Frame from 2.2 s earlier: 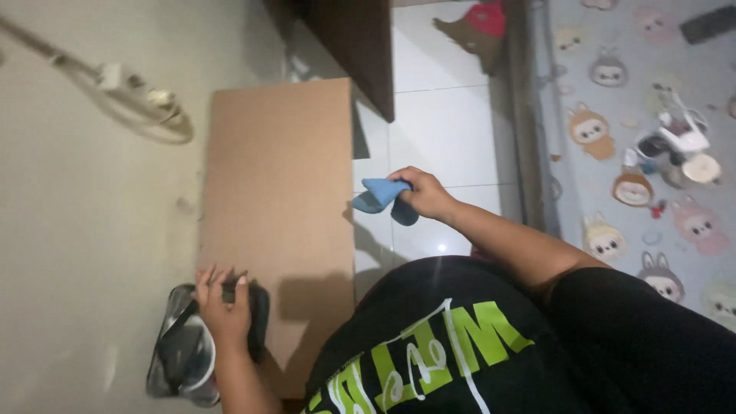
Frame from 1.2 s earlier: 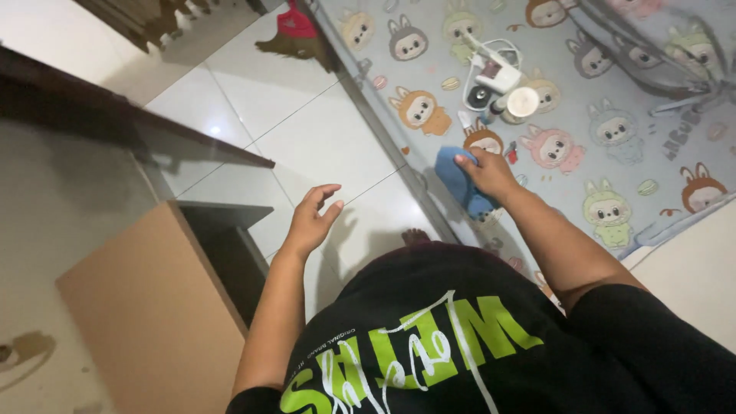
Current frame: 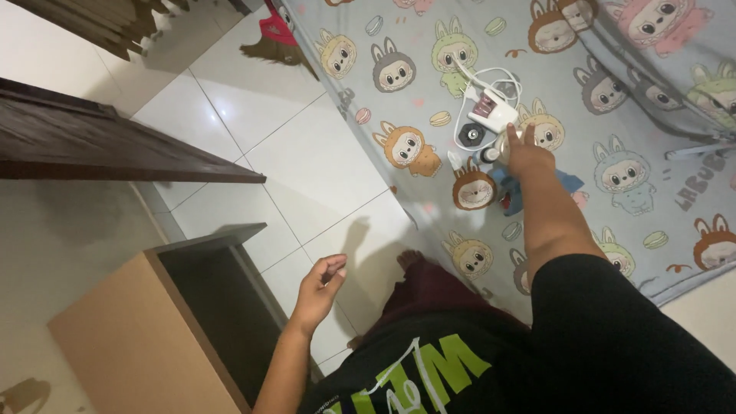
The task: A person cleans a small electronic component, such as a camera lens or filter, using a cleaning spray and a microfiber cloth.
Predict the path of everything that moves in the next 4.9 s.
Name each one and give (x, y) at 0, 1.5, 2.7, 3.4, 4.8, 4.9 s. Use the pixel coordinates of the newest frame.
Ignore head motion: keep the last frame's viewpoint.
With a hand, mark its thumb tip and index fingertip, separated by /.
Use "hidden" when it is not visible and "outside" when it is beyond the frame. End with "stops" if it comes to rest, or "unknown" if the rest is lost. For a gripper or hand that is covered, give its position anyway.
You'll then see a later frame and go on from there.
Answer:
blue microfiber cloth: (509, 190) (530, 242) (175, 351) outside outside outside
small round jar with white lid: (511, 143) (498, 215) (184, 381) outside outside outside
left hand: (344, 272)/(345, 258) (333, 272)/(333, 257) outside/(170, 360) outside/(128, 402) outside outside
right hand: (522, 160)/(512, 127) (501, 229)/(510, 191) (135, 349)/(134, 312) (83, 410)/(87, 398) outside outside

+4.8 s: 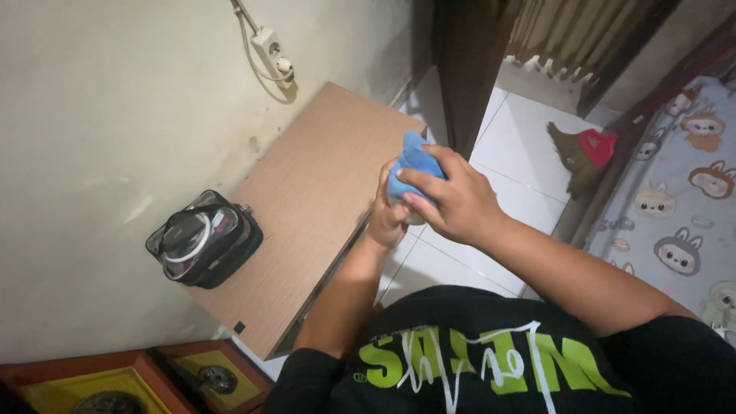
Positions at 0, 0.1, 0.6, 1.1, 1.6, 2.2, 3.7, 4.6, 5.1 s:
blue microfiber cloth: (413, 168) (408, 156) (378, 150) (358, 128) (315, 127) (244, 134) (309, 106) (262, 71) (279, 92)
small round jar with white lid: (401, 202) (404, 196) (376, 187) (345, 165) (315, 153) (255, 151) (281, 97) (245, 95) (261, 107)
left hand: (415, 206)/(407, 162) (422, 215)/(402, 164) (400, 203)/(370, 152) (337, 180)/(330, 134) (288, 157)/(298, 126) (277, 166)/(258, 143) (295, 102)/(274, 96) (274, 92)/(226, 87) (260, 96)/(247, 103)
right hand: (408, 198)/(402, 172) (408, 168)/(410, 153) (381, 155)/(377, 140) (363, 151)/(358, 129) (316, 153)/(311, 115) (246, 166)/(237, 133) (276, 75)/(272, 84) (267, 85)/(253, 58) (259, 59)/(254, 55)

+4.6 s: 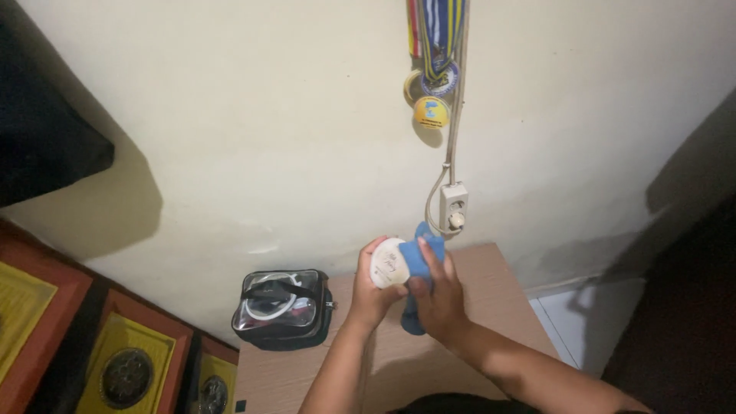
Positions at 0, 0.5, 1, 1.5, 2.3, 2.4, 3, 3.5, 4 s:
blue microfiber cloth: (421, 260) (423, 283) (386, 280) (354, 302) (327, 304) (355, 310) (326, 289) (347, 288) (369, 300)
small round jar with white lid: (390, 265) (400, 275) (362, 276) (339, 277) (320, 281) (320, 295) (318, 289) (328, 274) (334, 299)
left hand: (414, 291)/(384, 238) (404, 271)/(392, 258) (375, 296)/(363, 250) (356, 302)/(342, 253) (330, 311)/(323, 254) (323, 338)/(325, 264) (337, 305)/(329, 261) (322, 293)/(313, 258) (356, 334)/(336, 269)
right hand: (414, 278)/(422, 242) (426, 248)/(428, 232) (387, 285)/(393, 254) (363, 273)/(371, 251) (328, 281)/(338, 259) (356, 259)/(363, 254) (324, 292)/(328, 263) (345, 268)/(354, 241) (349, 257)/(353, 253)

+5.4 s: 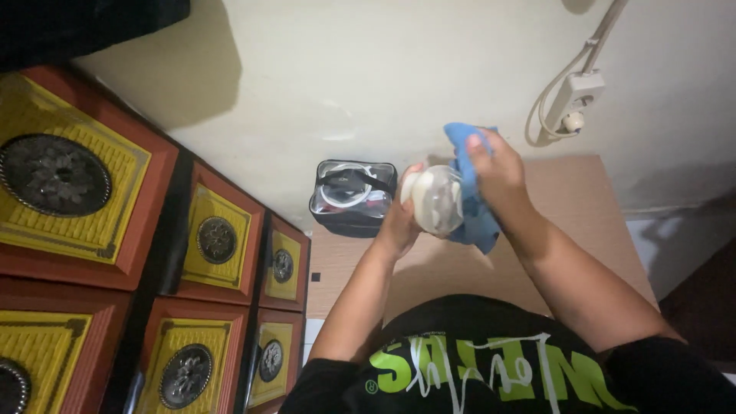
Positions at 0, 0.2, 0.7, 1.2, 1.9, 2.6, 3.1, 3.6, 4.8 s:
blue microfiber cloth: (470, 190) (480, 189) (471, 199) (465, 198) (473, 209) (494, 194) (490, 219) (440, 183) (406, 157)
small round jar with white lid: (435, 199) (432, 187) (437, 198) (427, 192) (432, 190) (448, 199) (459, 223) (409, 208) (389, 180)
left hand: (405, 191)/(414, 163) (426, 203)/(400, 160) (452, 230)/(440, 184) (442, 208)/(412, 168) (450, 209)/(409, 168) (471, 227)/(427, 181) (488, 249)/(447, 196) (382, 203)/(388, 173) (358, 165)/(384, 143)
right hand: (462, 142)/(464, 133) (510, 140)/(486, 129) (455, 154)/(456, 146) (463, 199)/(459, 174) (467, 220)/(463, 189) (491, 184)/(486, 156) (461, 182)/(456, 171) (439, 207)/(422, 180) (405, 170)/(403, 130)

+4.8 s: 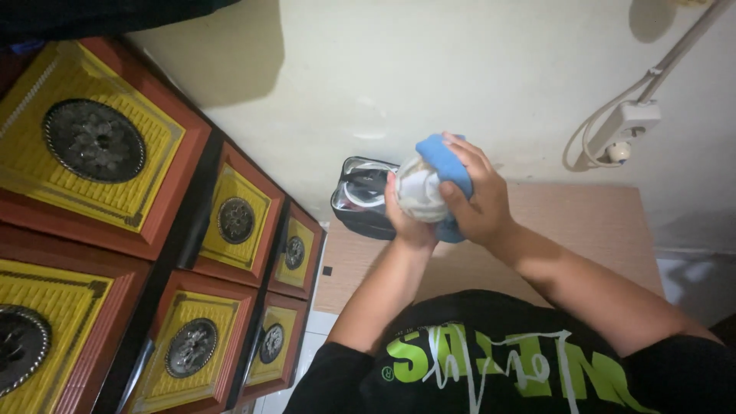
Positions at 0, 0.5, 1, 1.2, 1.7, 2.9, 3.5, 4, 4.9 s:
blue microfiber cloth: (446, 173) (469, 195) (494, 183) (492, 172) (501, 188) (497, 172) (501, 191) (498, 198) (502, 192)
small round jar with white lid: (421, 190) (434, 164) (461, 180) (461, 171) (437, 160) (466, 190) (470, 197) (454, 195) (468, 198)
left hand: (392, 170)/(421, 151) (399, 175)/(409, 140) (477, 212)/(451, 137) (482, 201)/(446, 139) (416, 183)/(422, 143) (464, 222)/(452, 154) (490, 237)/(468, 173) (446, 210)/(443, 159) (481, 242)/(457, 162)
right hand: (444, 186)/(448, 144) (472, 176)/(478, 145) (506, 156)/(489, 132) (496, 154)/(500, 131) (534, 147)/(529, 137) (488, 186)/(522, 132) (498, 164)/(492, 143) (522, 188)/(498, 144) (498, 185)/(497, 152)

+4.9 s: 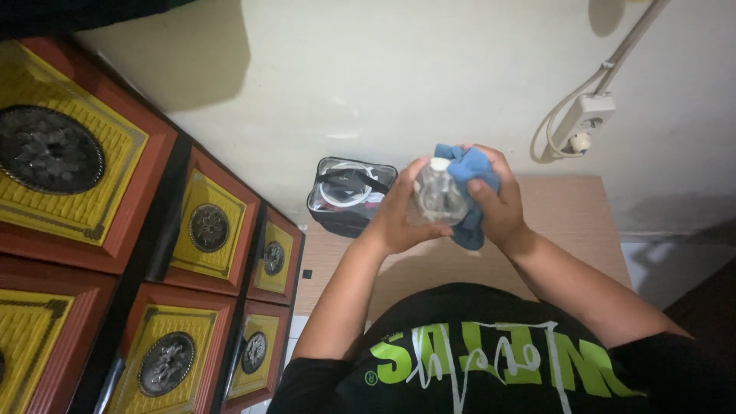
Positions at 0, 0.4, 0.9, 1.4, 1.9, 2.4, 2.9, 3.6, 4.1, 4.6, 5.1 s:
blue microfiber cloth: (471, 186) (475, 185) (476, 184) (475, 185) (498, 170) (516, 173) (475, 183) (477, 193) (489, 196) (492, 193) (485, 193)
small round jar with white lid: (439, 193) (440, 188) (445, 192) (448, 193) (447, 197) (428, 197) (428, 190) (412, 177) (454, 190) (454, 188) (440, 168)
left hand: (455, 237)/(427, 158) (451, 231)/(414, 157) (458, 227)/(448, 173) (453, 225)/(447, 173) (455, 234)/(428, 173) (396, 213)/(417, 162) (391, 181)/(432, 168) (367, 181)/(397, 149) (458, 235)/(462, 166) (468, 223)/(453, 151) (466, 206)/(430, 136)
right hand: (467, 180)/(465, 147) (472, 172)/(475, 144) (479, 160)/(470, 141) (469, 162)/(467, 145) (489, 159)/(520, 144) (555, 162)/(560, 116) (453, 193)/(469, 163) (508, 168)/(489, 160) (494, 163)/(482, 155) (500, 160)/(487, 169) (488, 217)/(484, 176)

